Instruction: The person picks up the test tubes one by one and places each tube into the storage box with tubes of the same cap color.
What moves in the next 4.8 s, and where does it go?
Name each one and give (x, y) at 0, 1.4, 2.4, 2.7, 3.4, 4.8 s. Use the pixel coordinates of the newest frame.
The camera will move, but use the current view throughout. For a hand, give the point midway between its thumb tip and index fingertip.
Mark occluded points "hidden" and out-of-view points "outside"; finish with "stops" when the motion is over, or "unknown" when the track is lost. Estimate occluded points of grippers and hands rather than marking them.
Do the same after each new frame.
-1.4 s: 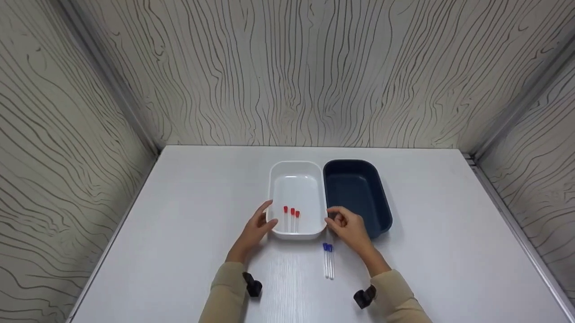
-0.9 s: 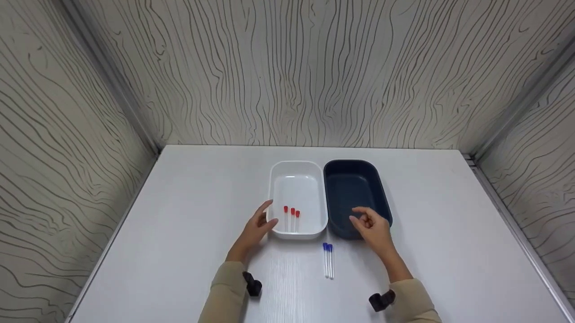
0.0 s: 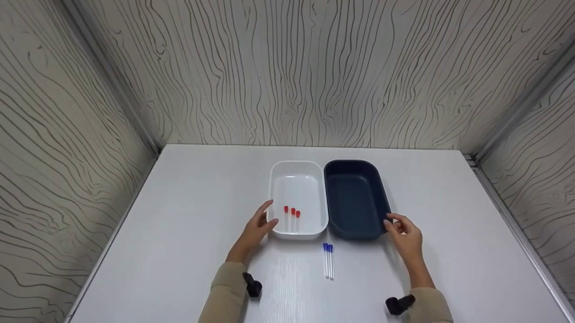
left hand: (282, 217) (287, 231) (328, 266) stops

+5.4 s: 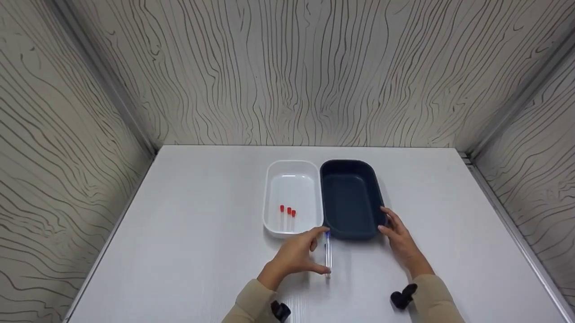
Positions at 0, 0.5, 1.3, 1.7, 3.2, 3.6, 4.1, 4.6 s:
blue-capped test tube: (328, 249) (328, 242) (345, 220) (353, 213) (361, 224) stops
left hand: (336, 258) (337, 249) (352, 227) (361, 219) (367, 228) (368, 225) (366, 225) (363, 227)

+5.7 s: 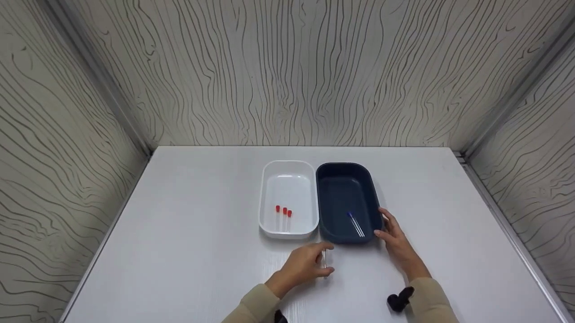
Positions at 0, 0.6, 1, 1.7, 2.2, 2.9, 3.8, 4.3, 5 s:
blue-capped test tube: (325, 260) (325, 263) (325, 262) (326, 259) (326, 262) (331, 261) (335, 241) (342, 228) (350, 218)
left hand: (341, 267) (333, 270) (333, 270) (331, 267) (331, 268) (337, 268) (341, 249) (348, 235) (357, 225)

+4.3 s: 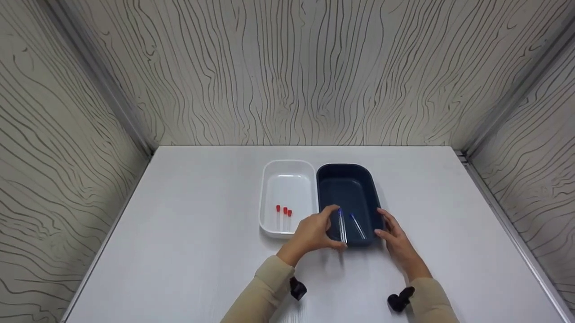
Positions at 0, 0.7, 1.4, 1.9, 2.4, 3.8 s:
blue-capped test tube: (342, 227) (351, 217) (354, 217) (357, 220) (353, 222) (357, 228)
left hand: (349, 234) (357, 224) (362, 224) stops

